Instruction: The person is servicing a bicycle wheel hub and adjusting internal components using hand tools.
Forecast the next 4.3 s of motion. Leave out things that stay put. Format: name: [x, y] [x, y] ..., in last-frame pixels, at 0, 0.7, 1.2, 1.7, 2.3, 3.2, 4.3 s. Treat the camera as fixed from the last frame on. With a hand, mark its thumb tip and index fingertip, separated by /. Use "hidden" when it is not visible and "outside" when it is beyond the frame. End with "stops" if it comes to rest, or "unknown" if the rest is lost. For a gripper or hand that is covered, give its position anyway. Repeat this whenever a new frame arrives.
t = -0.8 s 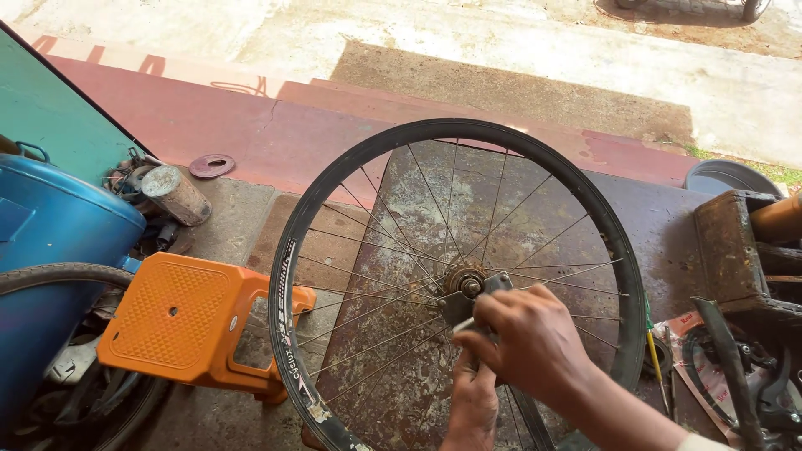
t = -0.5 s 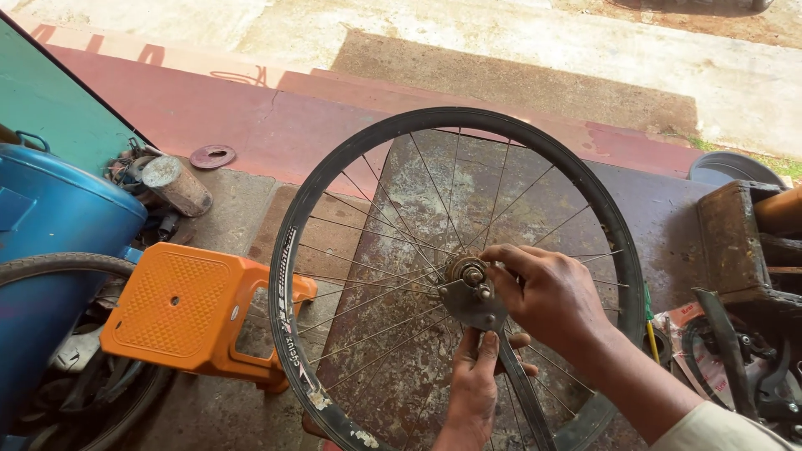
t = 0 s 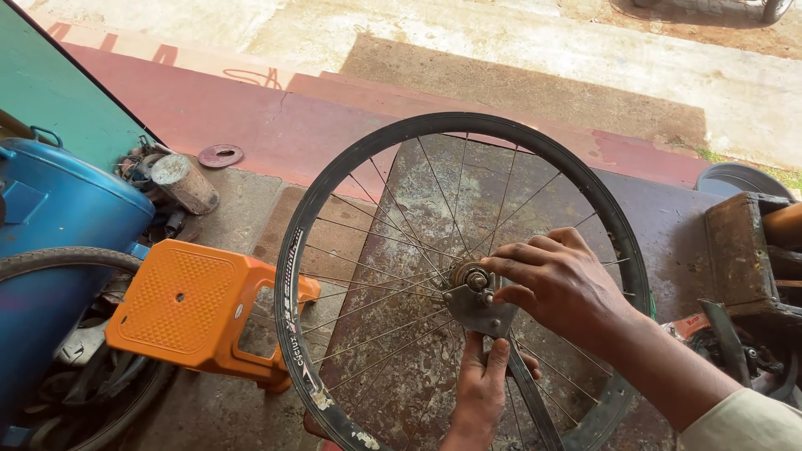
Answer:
black spoked bicycle wheel: [466, 281] [466, 281] [466, 281] [466, 281] [480, 290] [477, 280] [493, 291]
long-handled freewheel remover wrench: [504, 345] [506, 340] [521, 340] [525, 351] [540, 360] [512, 350] [474, 359]
left hand: [501, 337]/[502, 318] [531, 361]/[515, 326] [544, 348]/[535, 342] [520, 332]/[523, 330] [572, 372]/[567, 374] [543, 373]/[500, 360] [504, 381]/[474, 363]
right hand: [494, 300]/[482, 261] [495, 315]/[507, 280] [524, 314]/[540, 311] [549, 326]/[545, 310] [579, 376]/[531, 350] [517, 327]/[465, 321] [521, 335]/[521, 310]

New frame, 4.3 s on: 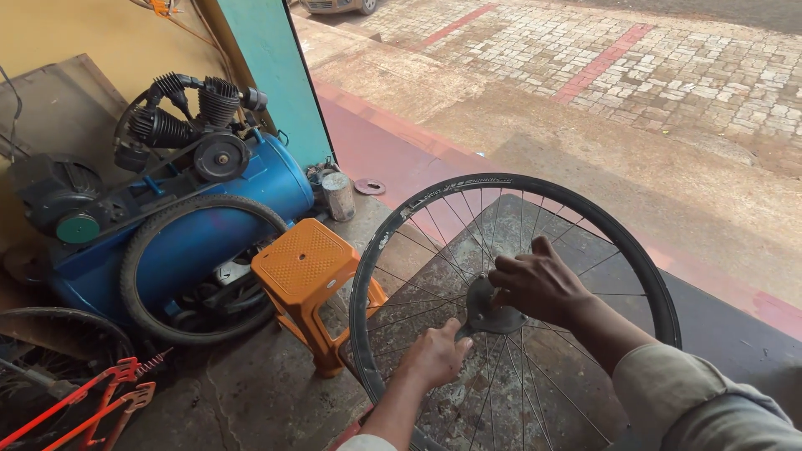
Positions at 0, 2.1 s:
long-handled freewheel remover wrench: [461, 335] [495, 353]
left hand: [468, 339]/[456, 327] [345, 337]/[345, 343]
right hand: [492, 309]/[498, 292] [501, 416]/[528, 403]

